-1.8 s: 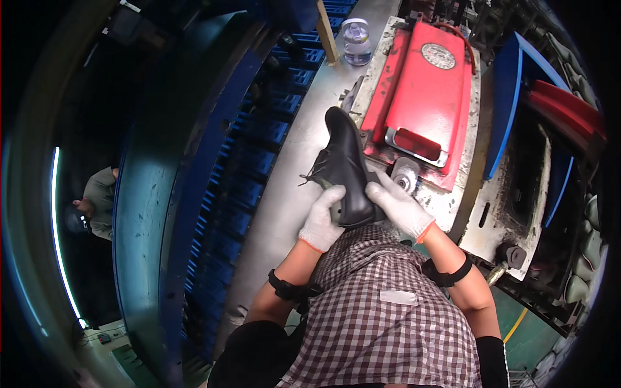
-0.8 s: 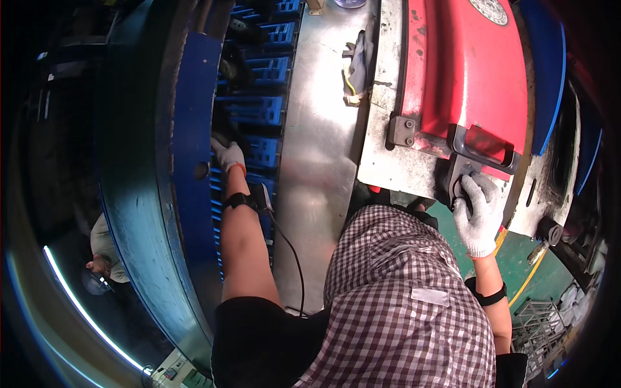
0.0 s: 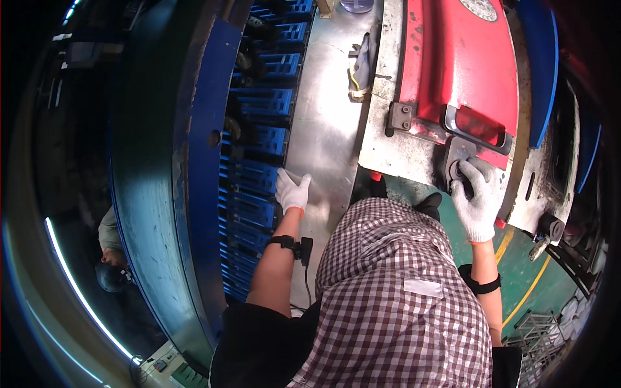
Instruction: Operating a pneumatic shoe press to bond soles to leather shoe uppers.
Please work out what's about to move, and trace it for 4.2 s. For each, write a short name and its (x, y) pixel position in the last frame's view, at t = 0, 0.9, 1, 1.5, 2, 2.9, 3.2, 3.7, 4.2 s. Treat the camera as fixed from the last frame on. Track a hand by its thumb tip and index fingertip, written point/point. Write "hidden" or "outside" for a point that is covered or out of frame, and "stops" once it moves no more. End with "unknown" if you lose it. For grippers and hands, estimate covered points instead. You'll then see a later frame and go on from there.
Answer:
metal press latch with brass handle: (459, 165) (459, 165) (459, 165) (459, 165) (459, 165) (459, 165) (459, 165) (453, 160) (472, 165)
left hand: (308, 176)/(277, 169) (300, 167)/(280, 160) (299, 164)/(280, 157) (313, 150)/(294, 140) (305, 162)/(284, 156) (320, 125)/(311, 127) (295, 149)/(281, 149) (275, 180)/(277, 177) (247, 217)/(250, 211)
right hand: (459, 184)/(463, 165) (449, 178)/(454, 169) (445, 176)/(451, 168) (441, 171)/(446, 162) (444, 172)/(448, 162) (450, 159)/(456, 157) (456, 166)/(456, 164) (468, 164)/(469, 152) (483, 168)/(486, 154)

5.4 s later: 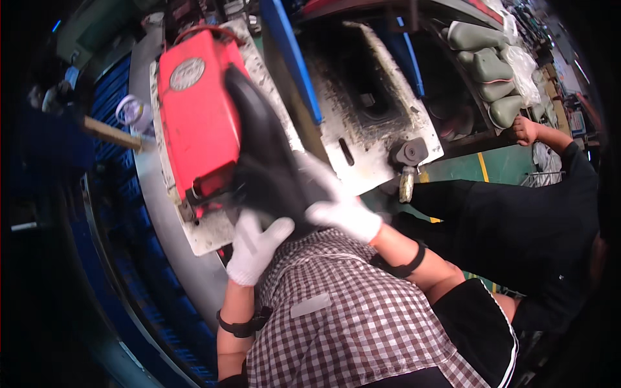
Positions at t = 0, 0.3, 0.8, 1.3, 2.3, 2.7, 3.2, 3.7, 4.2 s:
black leather shoe: (267, 155) (376, 87) (360, 69) (373, 105) hidden hidden hidden hidden hidden
red press lid with white round label: (388, 8) (388, 8) outside (402, 39) (359, 68) stops
metal press latch with brass handle: (410, 155) (410, 155) (410, 155) (410, 155) (411, 150) (408, 148) (403, 148) stops
left hand: (284, 224)/(262, 191) (310, 76)/(261, 33) outside (434, 22)/outside (382, 145)/(398, 124) (231, 186)/(224, 180) (252, 181)/(232, 185) (261, 183)/(237, 182) (253, 180)/(231, 183)
right hand: (308, 216)/(299, 158) (380, 107)/(392, 80) (360, 98)/(364, 73) (407, 122)/(424, 109) (434, 138)/(439, 132) (409, 130)/(409, 129) (414, 133)/(412, 132) (416, 135)/(413, 134) (413, 131)/(410, 131)

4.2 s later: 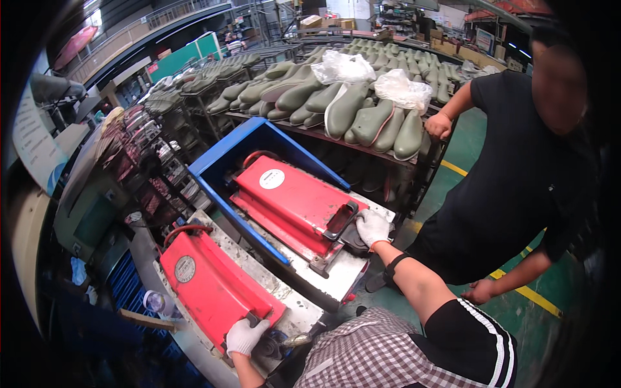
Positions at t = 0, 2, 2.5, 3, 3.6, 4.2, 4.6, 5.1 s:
red press lid with worn round label: (213, 284) (213, 284) (213, 284) (213, 284) (213, 284) (211, 291) (202, 293) (152, 277)
metal press latch with brass handle: (274, 344) (271, 347) (269, 345) (269, 343) (271, 351) (262, 352) (252, 365) (253, 375)
left hand: (267, 321)/(255, 330) (273, 317)/(262, 327) (264, 320)/(262, 328) (260, 319)/(261, 319) (268, 326)/(267, 328) (262, 318)/(254, 323) (212, 308)/(206, 296) (177, 323)/(151, 309)
right hand: (359, 217)/(359, 218) (293, 347)/(297, 341) (286, 346)/(282, 339) (285, 345)/(281, 336) (287, 349)/(286, 342) (282, 362)/(305, 368) (268, 348)/(277, 348) (228, 306)/(223, 285)

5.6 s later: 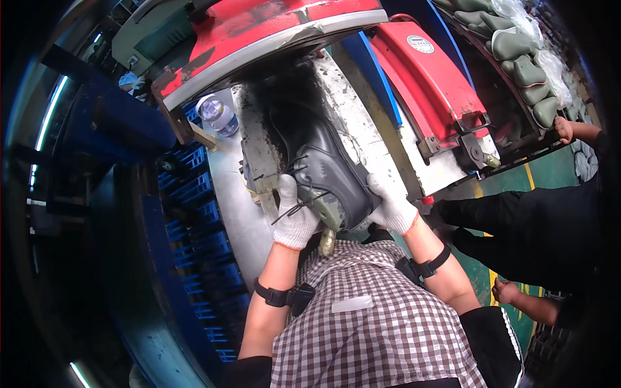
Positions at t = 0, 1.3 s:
black leather shoe: (322, 167) (231, 245)
left hand: (280, 178)/(312, 164) (225, 246)/(226, 242)
right hand: (368, 177)/(352, 162) (337, 192)/(333, 183)

